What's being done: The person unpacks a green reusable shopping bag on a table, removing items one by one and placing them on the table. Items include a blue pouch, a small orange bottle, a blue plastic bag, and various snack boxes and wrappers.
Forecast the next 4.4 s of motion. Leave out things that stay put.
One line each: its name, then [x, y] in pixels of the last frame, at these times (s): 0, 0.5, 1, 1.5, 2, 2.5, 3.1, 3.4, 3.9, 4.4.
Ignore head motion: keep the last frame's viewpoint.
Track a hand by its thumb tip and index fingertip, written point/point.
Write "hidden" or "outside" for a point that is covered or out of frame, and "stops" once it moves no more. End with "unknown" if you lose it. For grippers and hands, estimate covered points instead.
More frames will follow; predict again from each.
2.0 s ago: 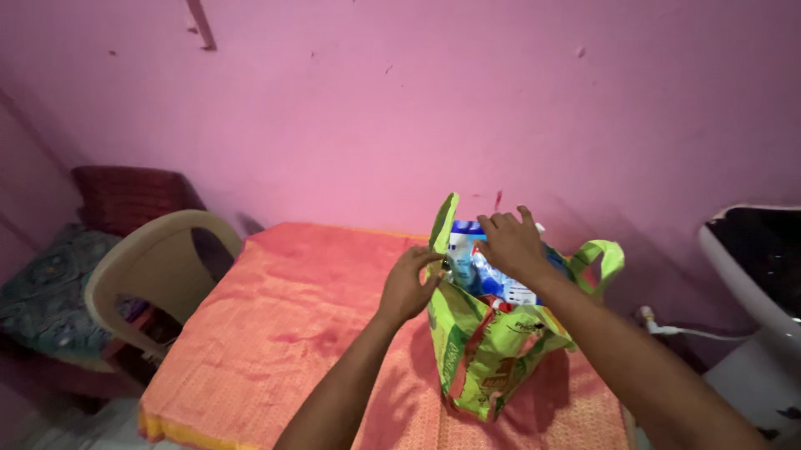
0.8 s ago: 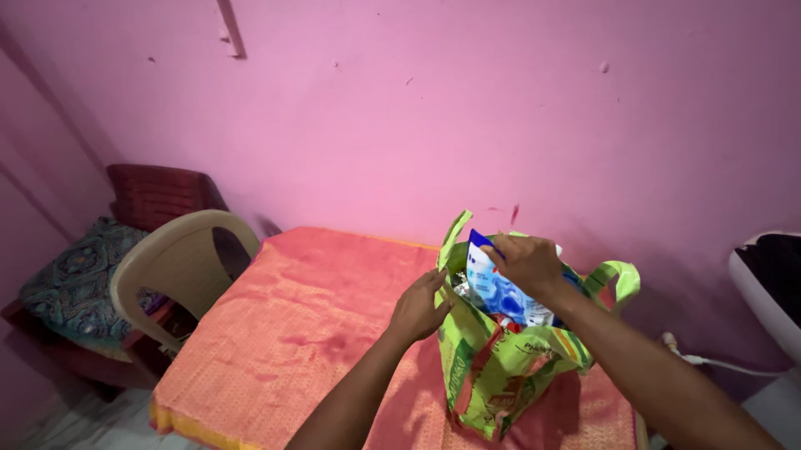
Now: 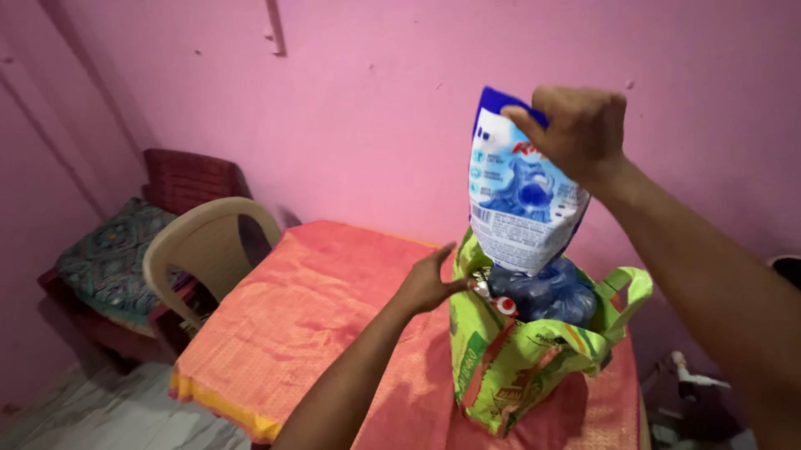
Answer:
blue and white Rin detergent pouch: [526, 188] [405, 227] [326, 296] [293, 319] [304, 336] [308, 342] [305, 342] [319, 337] [314, 338] [312, 333]
left hand: [471, 286]/[450, 242] [396, 273]/[389, 238] [321, 317]/[314, 319] [294, 338]/[291, 345] [285, 371]/[287, 363] [289, 367]/[287, 364] [286, 366]/[285, 357] [288, 360]/[292, 352] [291, 364]/[293, 356] [288, 357]/[292, 355]
right hand: [507, 115]/[549, 123] [372, 164]/[417, 164] [313, 263]/[341, 253] [289, 301]/[310, 293] [322, 289]/[325, 273] [348, 345]/[347, 337] [347, 350]/[347, 345] [355, 347]/[357, 344] [354, 349]/[351, 341] [348, 341]/[344, 337]

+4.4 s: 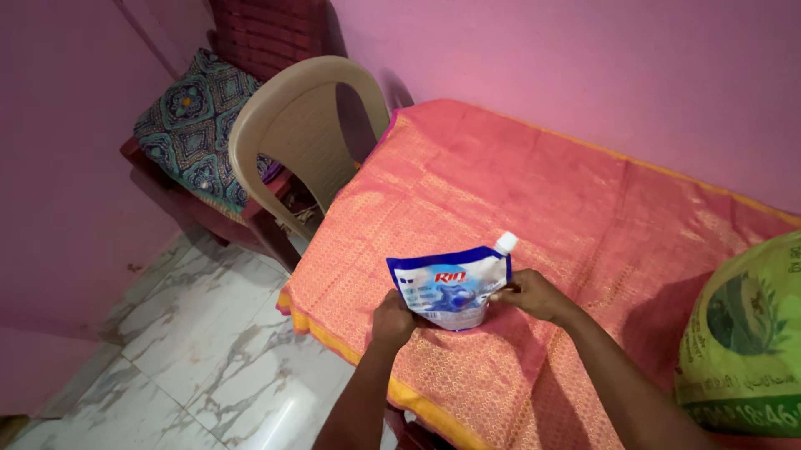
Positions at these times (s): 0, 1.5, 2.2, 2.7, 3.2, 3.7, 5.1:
blue and white Rin detergent pouch: [451, 288] [482, 130] [481, 141] stops
small orange-red packet: outside outside outside outside outside outside [589, 215]
left hand: [411, 304]/[414, 301] [426, 278]/[428, 261] [424, 295]/[420, 264] [444, 316]/[448, 301] [610, 345]/[610, 320] outside [548, 263]/[524, 216]
right hand: [495, 297]/[487, 289] [498, 163]/[498, 163] [511, 225]/[503, 207] [585, 278]/[568, 264] [795, 315]/[777, 301] outside [600, 257]/[597, 249]

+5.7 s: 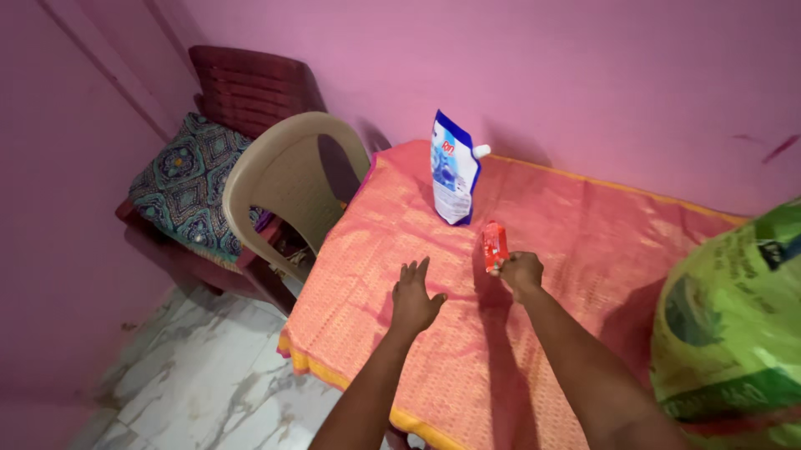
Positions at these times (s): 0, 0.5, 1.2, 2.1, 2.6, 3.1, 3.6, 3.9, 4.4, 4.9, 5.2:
left hand: [445, 297]/[424, 258] [439, 298]/[420, 260] [468, 336]/[448, 332] outside outside outside outside outside outside outside outside
right hand: [499, 261]/[499, 262] [497, 270]/[503, 247] [559, 300]/[554, 294] outside outside outside outside outside outside outside outside

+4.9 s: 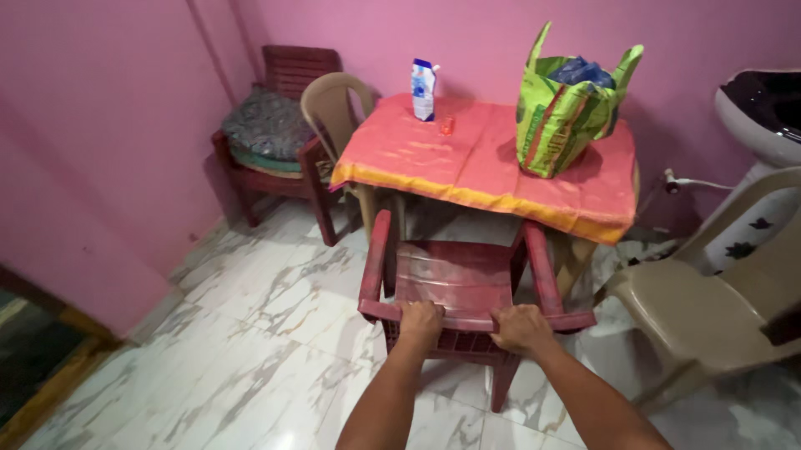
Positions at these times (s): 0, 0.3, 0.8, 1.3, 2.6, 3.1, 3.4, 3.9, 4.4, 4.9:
maroon plastic armchair: [457, 294] [435, 310] [382, 307] [334, 290] [289, 261] [279, 251] [276, 243] [279, 240] [279, 247] [265, 263]
left hand: [435, 315]/[437, 315] [418, 334]/[419, 335] [362, 340]/[364, 340] [298, 328]/[298, 330] [230, 285]/[232, 277] [216, 268]/[206, 256] [222, 278]/[212, 254] [228, 277]/[225, 258] [253, 258]/[250, 258] [371, 189]/[368, 177]
right hand: [491, 337]/[499, 323] [478, 348]/[481, 337] [421, 341]/[423, 326] [356, 331]/[357, 309] [288, 290]/[278, 279] [257, 275]/[250, 265] [233, 262]/[234, 255] [236, 265]/[222, 248] [311, 242]/[293, 233] [433, 171]/[424, 160]

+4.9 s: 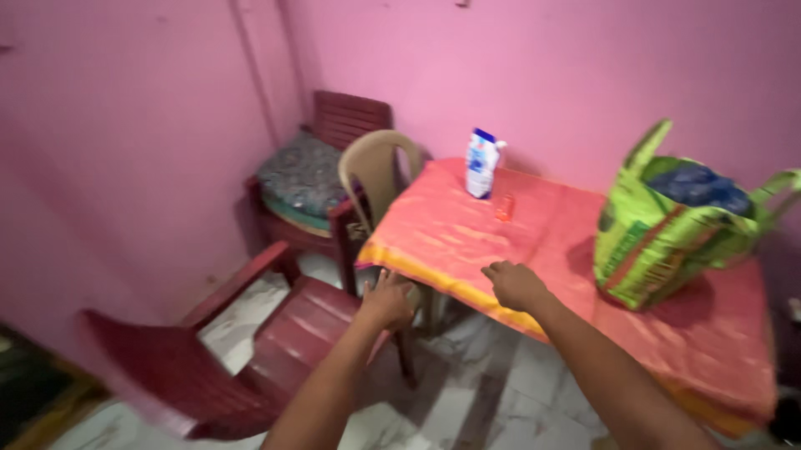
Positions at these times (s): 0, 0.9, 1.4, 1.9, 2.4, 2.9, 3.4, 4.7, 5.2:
small orange-red packet: [504, 207] [504, 207] [504, 207] [506, 207] [512, 184] [502, 186] [508, 181] stops
left hand: [410, 309]/[409, 287] [472, 235]/[469, 215] [468, 238]/[463, 210] [472, 240]/[467, 211] [473, 244]/[469, 223] [471, 245]/[467, 224] [468, 234]/[466, 227] [635, 162]/[636, 159] [722, 193]/[716, 181]
right hand: [496, 290]/[485, 272] [553, 252]/[547, 243] [523, 242]/[519, 229] [502, 232]/[514, 215] [513, 206]/[519, 202] [502, 208]/[507, 206] [520, 240]/[514, 232] [697, 141]/[690, 140] [735, 203]/[729, 199]

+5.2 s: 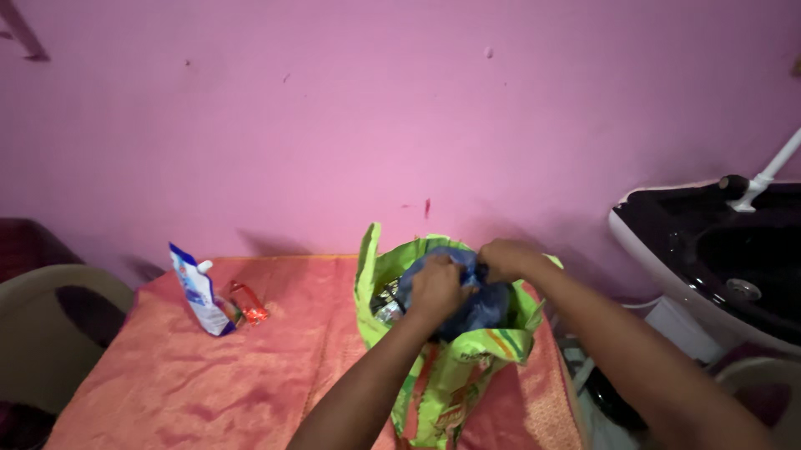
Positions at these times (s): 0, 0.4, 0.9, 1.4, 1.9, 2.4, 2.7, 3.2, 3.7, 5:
filled blue plastic bag: [461, 294] [459, 294] [460, 294] [471, 287] [431, 214] [259, 260] [189, 328] [167, 357] [186, 352] [151, 355]
left hand: [473, 290]/[462, 272] [459, 280]/[459, 276] [458, 265]/[457, 262] [448, 235]/[448, 228] [386, 133]/[384, 127] [189, 194]/[193, 187] [119, 289]/[123, 282] [138, 378]/[100, 351] [184, 430]/[152, 397] [206, 356]/[208, 350]
right hand: [491, 280]/[485, 271] [483, 279]/[479, 272] [472, 274]/[470, 262] [471, 247]/[468, 236] [401, 148]/[414, 127] [224, 204]/[231, 183] [168, 285]/[171, 273] [161, 341]/[161, 331] [194, 334]/[195, 327] [238, 322]/[234, 324]

